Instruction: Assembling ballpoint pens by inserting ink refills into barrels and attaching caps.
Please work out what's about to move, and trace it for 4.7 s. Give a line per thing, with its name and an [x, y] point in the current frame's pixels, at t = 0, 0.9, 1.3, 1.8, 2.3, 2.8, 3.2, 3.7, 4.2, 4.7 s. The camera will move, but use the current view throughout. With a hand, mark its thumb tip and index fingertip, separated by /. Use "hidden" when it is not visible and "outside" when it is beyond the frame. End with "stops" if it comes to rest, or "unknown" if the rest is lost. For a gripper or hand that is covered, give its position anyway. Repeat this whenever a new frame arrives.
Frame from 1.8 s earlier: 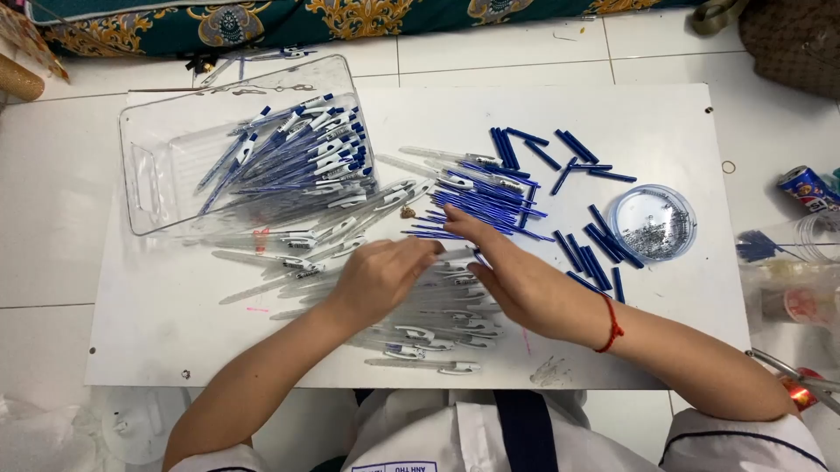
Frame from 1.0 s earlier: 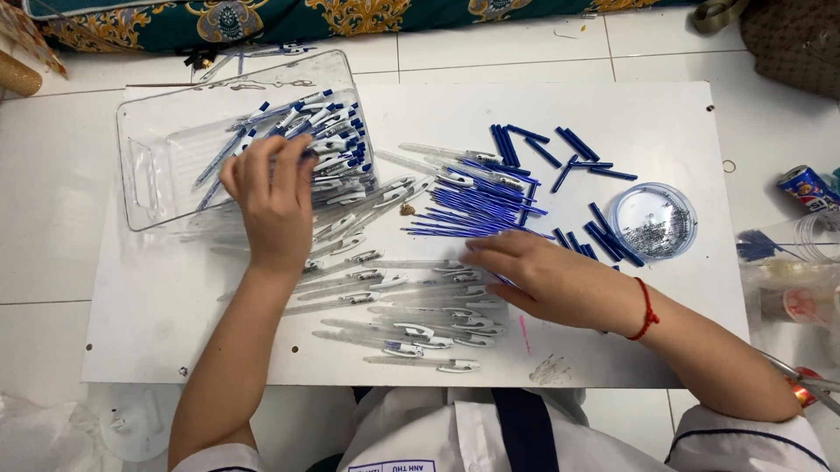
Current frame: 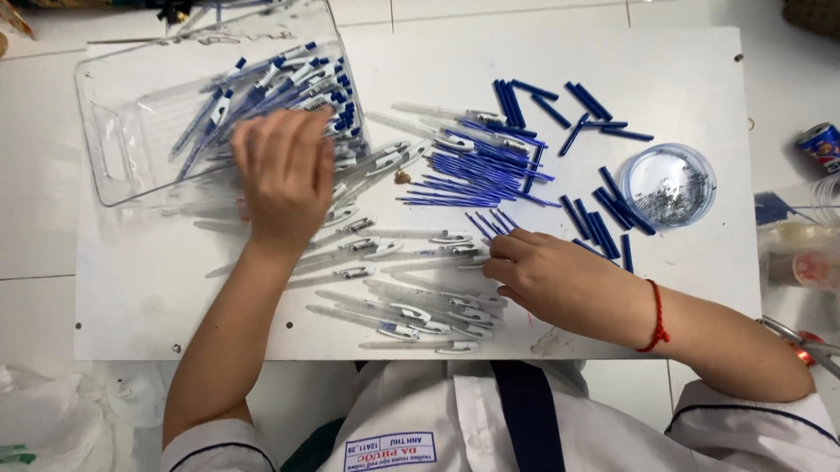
clear pen barrel with white clip: hidden [441, 294] [441, 296] [439, 299] [433, 271] [434, 272] stops
left hand: [330, 138]/[328, 110] outside [456, 325]/[453, 300] [463, 303]/[463, 291] [461, 270]/[458, 258] [457, 278]/[451, 264] [457, 279]/[453, 263] [459, 283]/[454, 267] [456, 283]/[453, 266] [451, 279]/[448, 260]
right hand: [507, 293]/[492, 277] outside [564, 304]/[555, 294] [523, 300]/[514, 290] [527, 263]/[526, 256] [565, 250]/[564, 234] [657, 197]/[665, 189] [541, 281]/[537, 278] [506, 272]/[502, 266] [521, 270]/[523, 236]

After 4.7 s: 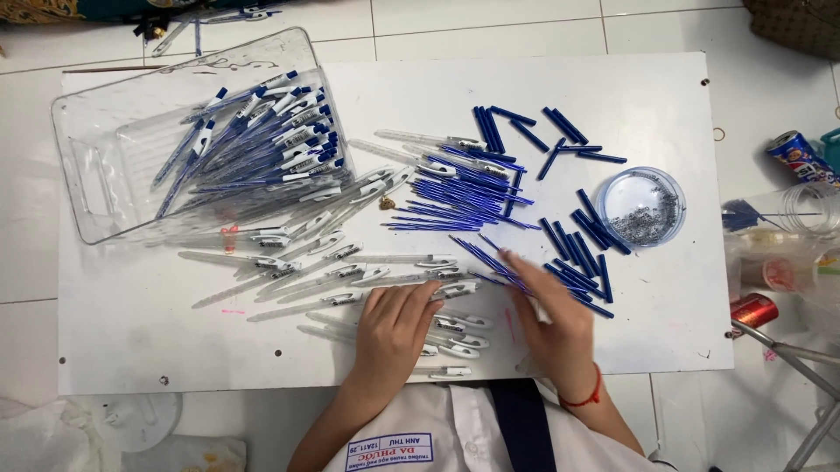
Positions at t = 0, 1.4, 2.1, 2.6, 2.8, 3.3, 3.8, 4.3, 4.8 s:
clear pen barrel with white clip: [420, 298] [426, 304] [423, 301] [433, 307] [434, 305] [433, 303] [433, 305] [434, 309] [439, 309]
thin blue ink refill: hidden [513, 287] [521, 282] [504, 291] [485, 302] hidden hidden hidden hidden
left hand: [442, 302]/[438, 284] [449, 309]/[451, 293] [447, 304]/[446, 286] [458, 315]/[459, 295] [457, 311]/[455, 295] [457, 308]/[454, 292] [457, 310]/[454, 292] [462, 314]/[464, 301] [460, 313]/[462, 299]
right hand: [510, 291]/[511, 259] [565, 262]/[572, 240] [533, 282]/[528, 277] [514, 297]/[506, 286] [532, 294]/[530, 295] [509, 305]/[512, 305] [512, 311]/[513, 301] [512, 315]/[519, 314] [513, 312]/[523, 319]

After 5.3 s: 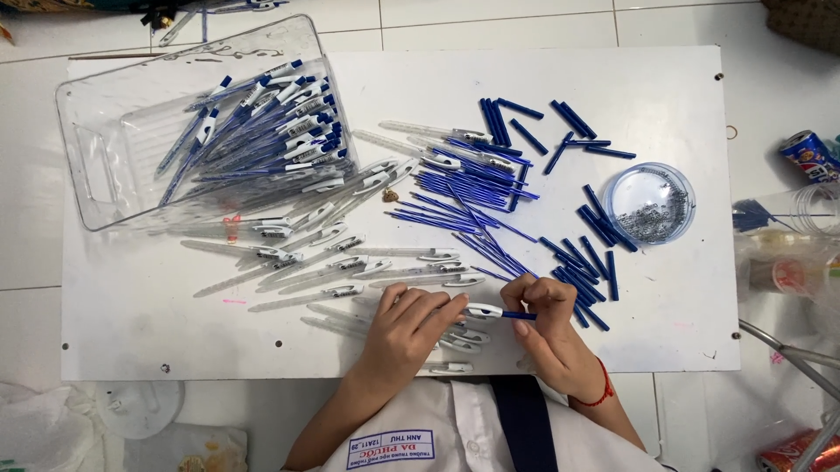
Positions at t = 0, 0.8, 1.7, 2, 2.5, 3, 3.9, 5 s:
clear pen barrel with white clip: [442, 307] [444, 307] [410, 292] [262, 223] [232, 145] [238, 153] hidden hidden
clear pen barrel with white clip: hidden hidden hidden hidden hidden [438, 313] [441, 297] [434, 300]
dark blue pen cap tube: [517, 315] [496, 308] [462, 287] [311, 196] [281, 128] hidden hidden hidden
round clear dish of springs: [650, 203] [650, 203] [650, 203] [650, 203] [650, 203] [650, 203] [650, 220] [634, 225]
left hand: [463, 312]/[467, 299] [460, 307]/[466, 294] [421, 294]/[411, 289] [281, 232]/[263, 218] [250, 147]/[244, 133] [269, 158]/[253, 129] [471, 306]/[481, 302] [458, 301]/[475, 297]
right hand: [525, 317]/[532, 306] [510, 311]/[509, 305] [533, 296]/[525, 288] [517, 298]/[508, 291] [524, 311]/[511, 299] [570, 293]/[562, 280] [643, 249]/[642, 233] [622, 252]/[626, 227]

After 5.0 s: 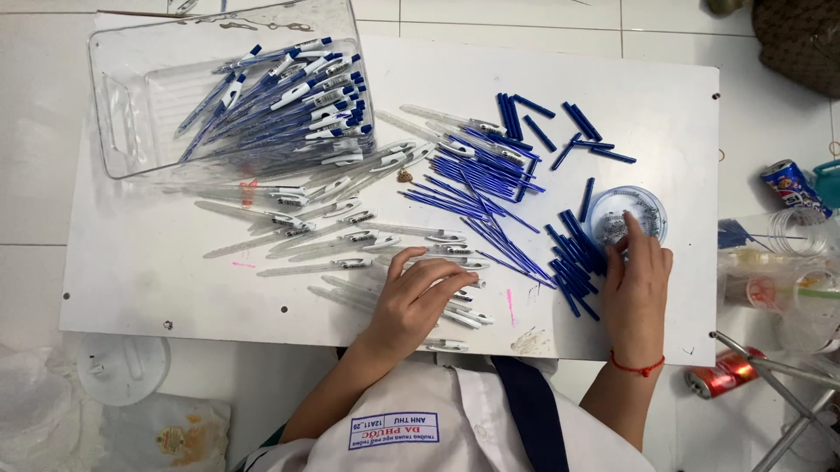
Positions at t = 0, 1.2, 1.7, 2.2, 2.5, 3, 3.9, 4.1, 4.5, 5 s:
clear pen barrel with white clip: [433, 277] [446, 289] [436, 284] stops
thin blue ink refill: [514, 270] [514, 270] [516, 268] [527, 292] [521, 286] [525, 290] hidden hidden hidden hidden
right hand: [612, 249]/[619, 225] [495, 296]/[501, 297] [515, 269]/[514, 254] [531, 286]/[527, 283] [526, 286]/[520, 281] [537, 286]/[532, 291] [488, 340]/[487, 277] [496, 324]/[506, 258] [569, 278]/[573, 268] [558, 277]/[562, 281]

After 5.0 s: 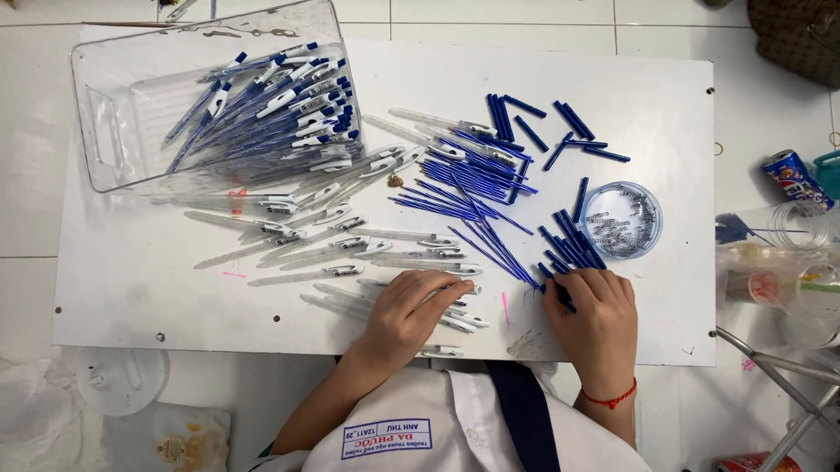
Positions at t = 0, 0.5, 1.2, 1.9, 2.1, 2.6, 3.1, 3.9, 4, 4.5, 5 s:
clear pen barrel with white clip: [430, 290] [436, 292] [444, 309] [447, 315] [450, 309] [473, 307] [472, 313] [226, 119] [236, 124] hidden hidden
dark blue pen cap tube: [560, 295] [513, 302] [509, 303] [496, 318] [500, 319] [527, 317] [528, 323] [275, 91] hidden hidden hidden
left hand: [463, 292]/[468, 283] [471, 303]/[472, 289] [473, 314]/[480, 302] [474, 331]/[487, 322] [481, 319]/[484, 312] [463, 297]/[469, 296] [463, 300]/[469, 300] [208, 135]/[213, 115] [206, 139]/[224, 107] [398, 284]/[404, 261] [410, 269]/[413, 250]
right hand: [554, 280]/[558, 284] [520, 305]/[517, 295] [517, 308]/[512, 296] [493, 337]/[491, 301] [499, 330]/[497, 307] [535, 328]/[542, 326] [533, 332]/[539, 325] [543, 299]/[542, 275] [549, 296]/[550, 273] [575, 273]/[582, 246] [603, 249]/[609, 226]

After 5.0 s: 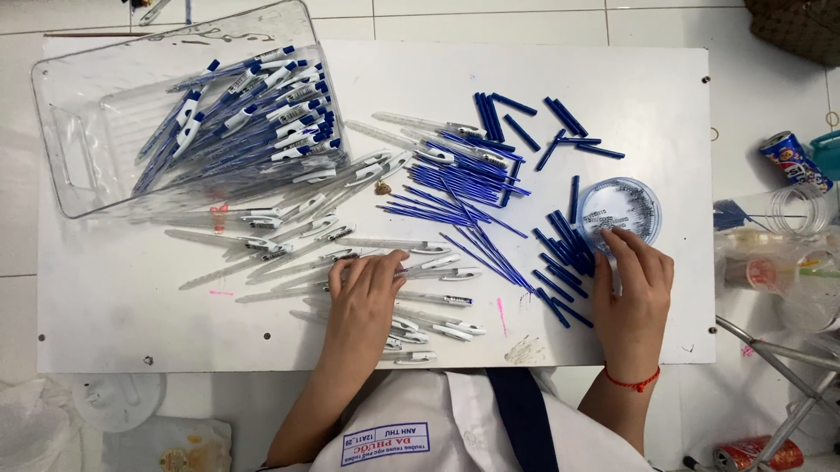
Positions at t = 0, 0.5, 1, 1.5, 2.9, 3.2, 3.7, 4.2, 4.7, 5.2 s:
clear pen barrel with white clip: [404, 267] [434, 277] [430, 277] [425, 277] [444, 306] [442, 307] [393, 306] [404, 293] [411, 289] [413, 287]
left hand: [403, 278]/[405, 259] [423, 286]/[437, 265] [421, 286]/[434, 269] [425, 288]/[437, 272] [440, 313]/[449, 293] [438, 312]/[446, 293] [406, 305]/[407, 289] [413, 294]/[415, 278] stops
right hand: [601, 250]/[606, 226] [607, 247]/[603, 228] [625, 243]/[627, 235] [639, 243]/[645, 237] [503, 322]/[519, 306] [494, 337]/[510, 300] [512, 264]/[515, 260] [513, 272]/[515, 267] [507, 275]/[511, 269] [514, 270]/[513, 266]

